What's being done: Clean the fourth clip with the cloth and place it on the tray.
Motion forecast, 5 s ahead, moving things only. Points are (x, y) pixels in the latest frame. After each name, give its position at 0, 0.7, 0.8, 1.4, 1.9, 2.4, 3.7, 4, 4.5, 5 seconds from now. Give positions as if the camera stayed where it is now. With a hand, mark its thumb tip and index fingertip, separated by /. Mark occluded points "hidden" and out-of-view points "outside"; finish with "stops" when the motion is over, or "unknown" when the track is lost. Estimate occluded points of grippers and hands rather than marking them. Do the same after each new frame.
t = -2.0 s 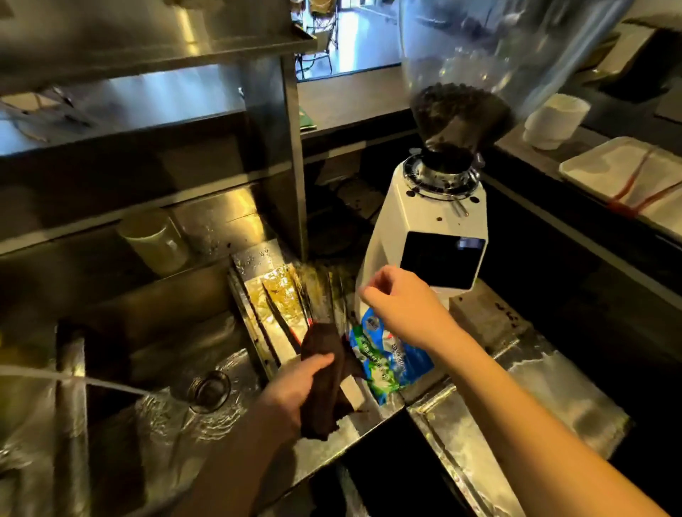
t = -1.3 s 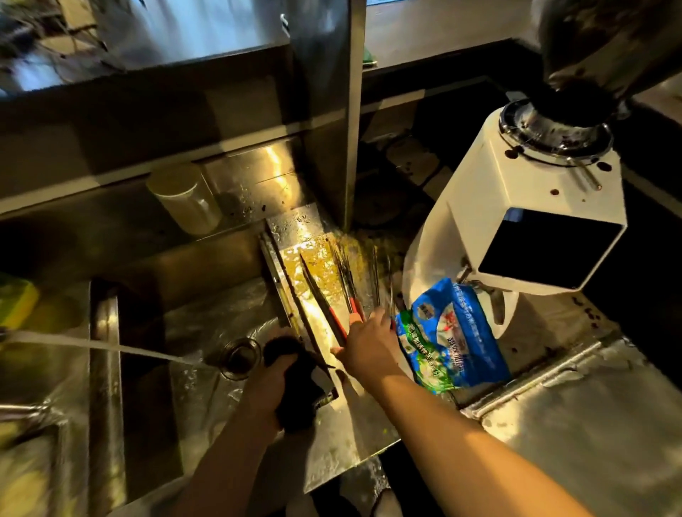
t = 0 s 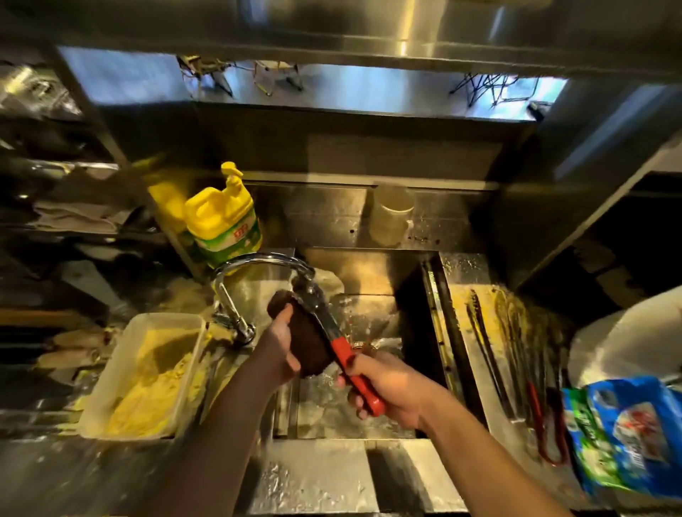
dark brown cloth: (304, 336) (334, 333) (330, 323) (316, 311) (313, 308) (317, 329) (336, 329) (324, 317) (311, 348) (406, 372)
short red-handled tongs: (336, 341) (351, 321) (351, 324) (344, 320) (351, 323) (353, 321) (347, 318) (349, 327) (377, 330) (487, 336)
left hand: (290, 306)/(321, 317) (335, 316)/(341, 310) (331, 313)/(338, 307) (333, 315)/(334, 307) (323, 299)/(319, 306) (299, 310)/(329, 313) (333, 312)/(334, 304) (328, 323)/(332, 314) (313, 335)/(319, 336) (416, 358)/(415, 358)
right hand: (345, 370)/(340, 371) (347, 358)/(345, 360) (349, 358)/(350, 362) (345, 354)/(347, 356) (355, 362)/(357, 366) (352, 361)/(378, 330) (353, 351)/(351, 349) (356, 361)/(351, 360) (377, 359)/(369, 359) (481, 381)/(487, 380)

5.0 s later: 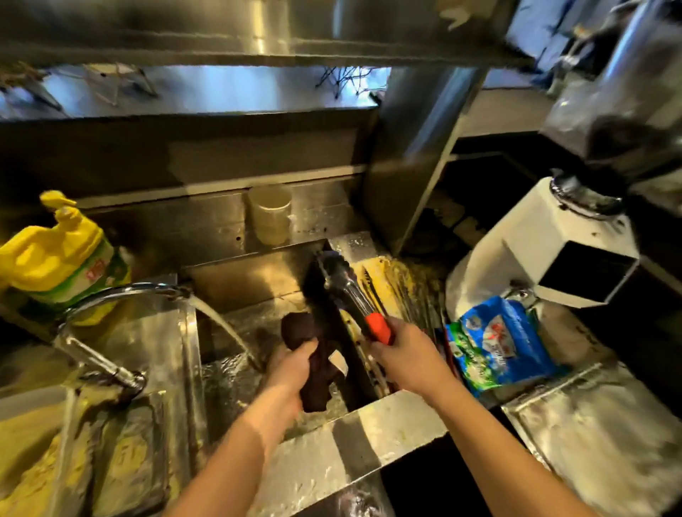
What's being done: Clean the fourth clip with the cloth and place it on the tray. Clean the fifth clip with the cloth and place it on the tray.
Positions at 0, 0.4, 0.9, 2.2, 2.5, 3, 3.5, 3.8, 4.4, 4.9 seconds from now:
dark brown cloth: (311, 360) (498, 357) outside outside (612, 370) (452, 390) (407, 389) (395, 377) (218, 352) (228, 341)
short red-handled tongs: (360, 304) (631, 317) outside outside outside hidden hidden hidden hidden hidden
long red-handled tongs: (439, 330) (439, 330) (439, 330) (439, 330) (439, 330) (439, 330) (433, 317) (463, 301) (270, 346) (246, 349)
left hand: (317, 344)/(317, 344) (514, 343)/(515, 343) outside outside (625, 353)/(619, 354) (461, 376)/(458, 380) (411, 371)/(408, 373) (404, 355)/(398, 361) (193, 336)/(230, 332) (237, 328)/(241, 324)
right hand: (371, 344)/(375, 342) (581, 361)/(590, 370) outside outside (679, 322)/(676, 333) (479, 347)/(480, 352) (432, 359)/(446, 334) (455, 335)/(475, 308) (279, 391)/(262, 382) (255, 395)/(256, 388)

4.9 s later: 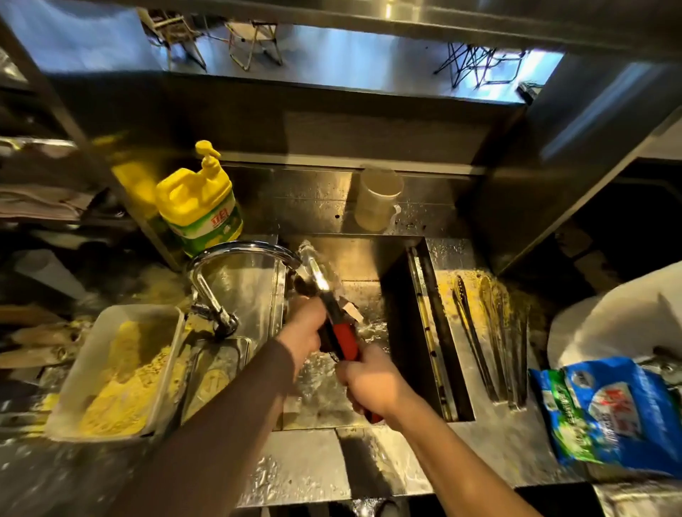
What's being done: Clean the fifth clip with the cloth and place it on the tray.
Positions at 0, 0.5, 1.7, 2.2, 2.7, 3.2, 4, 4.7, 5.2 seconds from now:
dark brown cloth: (318, 314) (325, 309) (315, 312) (322, 308) (334, 319) (301, 307) (440, 358) outside outside
long red-handled tongs: (341, 330) (360, 329) (360, 341) (352, 334) (353, 325) (387, 328) (528, 363) outside outside
left hand: (329, 304)/(333, 301) (326, 293)/(332, 289) (307, 288)/(324, 293) (328, 296)/(335, 291) (327, 297)/(329, 293) (299, 297)/(297, 302) (454, 336)/(448, 336) outside outside
right hand: (342, 379)/(344, 372) (361, 366)/(359, 360) (372, 385)/(364, 368) (350, 361)/(347, 356) (352, 356)/(350, 354) (380, 364)/(380, 353) (533, 416)/(531, 403) outside outside

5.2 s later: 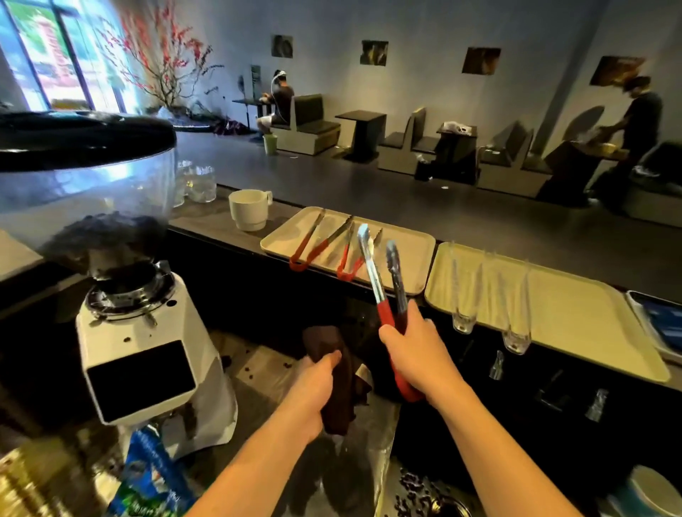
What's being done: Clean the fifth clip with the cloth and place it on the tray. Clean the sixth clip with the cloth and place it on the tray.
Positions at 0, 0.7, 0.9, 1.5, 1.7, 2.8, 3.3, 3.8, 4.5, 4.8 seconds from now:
dark brown cloth: (337, 378) (329, 370) (316, 373) (198, 495) outside outside outside outside outside outside
long red-handled tongs: (389, 309) (399, 270) (395, 267) (390, 272) (390, 272) hidden hidden hidden hidden hidden
steel tongs with perforated tips: (73, 505) (73, 505) (73, 505) (73, 505) (73, 505) (74, 492) outside outside outside outside
left hand: (339, 353)/(341, 358) (330, 342)/(331, 343) (317, 346)/(316, 348) (201, 463)/(209, 463) outside outside outside outside outside outside
right hand: (383, 325)/(401, 303) (375, 267)/(404, 270) (382, 253)/(411, 254) (211, 403)/(230, 410) (136, 481)/(157, 481) outside/(97, 506) outside outside outside outside

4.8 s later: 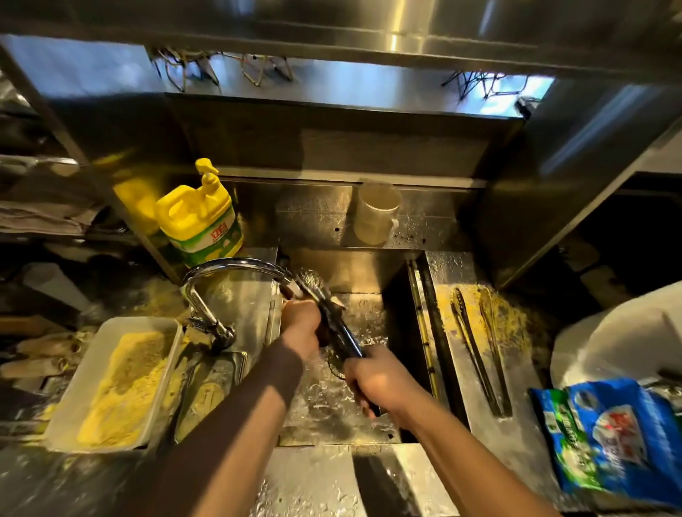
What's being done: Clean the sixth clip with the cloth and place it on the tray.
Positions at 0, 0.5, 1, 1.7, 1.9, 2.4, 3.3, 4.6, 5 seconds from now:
dark brown cloth: (320, 323) (324, 326) (314, 317) (300, 319) (305, 320) (322, 325) (298, 334) (600, 448) outside
steel tongs with perforated tips: (339, 334) (342, 336) (363, 332) (331, 340) (334, 342) (343, 332) (380, 321) outside outside
left hand: (315, 307)/(318, 301) (317, 313)/(322, 306) (289, 300)/(318, 297) (314, 312)/(321, 318) (318, 313)/(324, 317) (320, 308)/(322, 307) (302, 325)/(311, 327) (623, 432)/(614, 430) outside
right hand: (345, 376)/(344, 378) (349, 379)/(350, 381) (360, 372)/(382, 355) (344, 387)/(336, 376) (344, 383)/(336, 372) (357, 381)/(350, 379) (387, 370)/(382, 364) outside outside

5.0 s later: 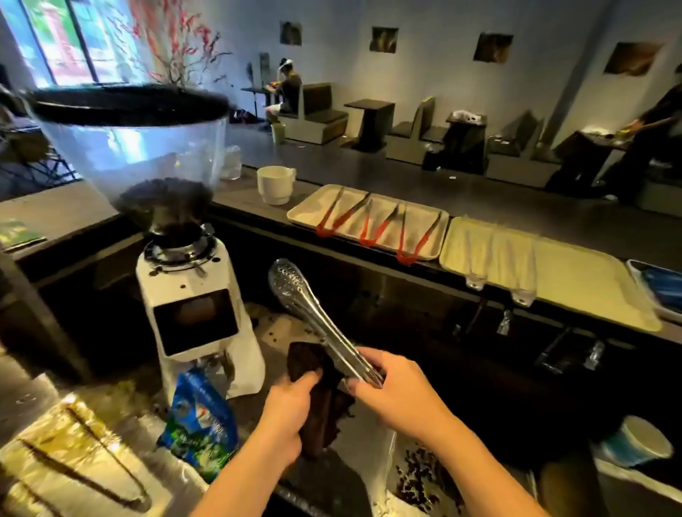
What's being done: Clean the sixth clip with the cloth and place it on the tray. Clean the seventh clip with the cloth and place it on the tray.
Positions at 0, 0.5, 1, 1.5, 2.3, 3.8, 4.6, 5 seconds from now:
dark brown cloth: (319, 397) (439, 350) (485, 350) (472, 336) (174, 465) outside outside outside
steel tongs with perforated tips: (325, 325) (508, 264) (568, 277) (571, 258) hidden hidden hidden hidden
steel tongs with perforated tips: (94, 464) (94, 464) (94, 464) (94, 464) (94, 464) outside outside outside
left hand: (319, 372)/(319, 370) (448, 328)/(454, 331) (491, 327)/(496, 331) (480, 314)/(484, 319) (175, 434)/(192, 435) outside outside outside
right hand: (349, 385)/(334, 354) (506, 306)/(511, 296) (562, 303)/(585, 306) (547, 276)/(578, 270) (203, 401)/(203, 400) outside outside outside

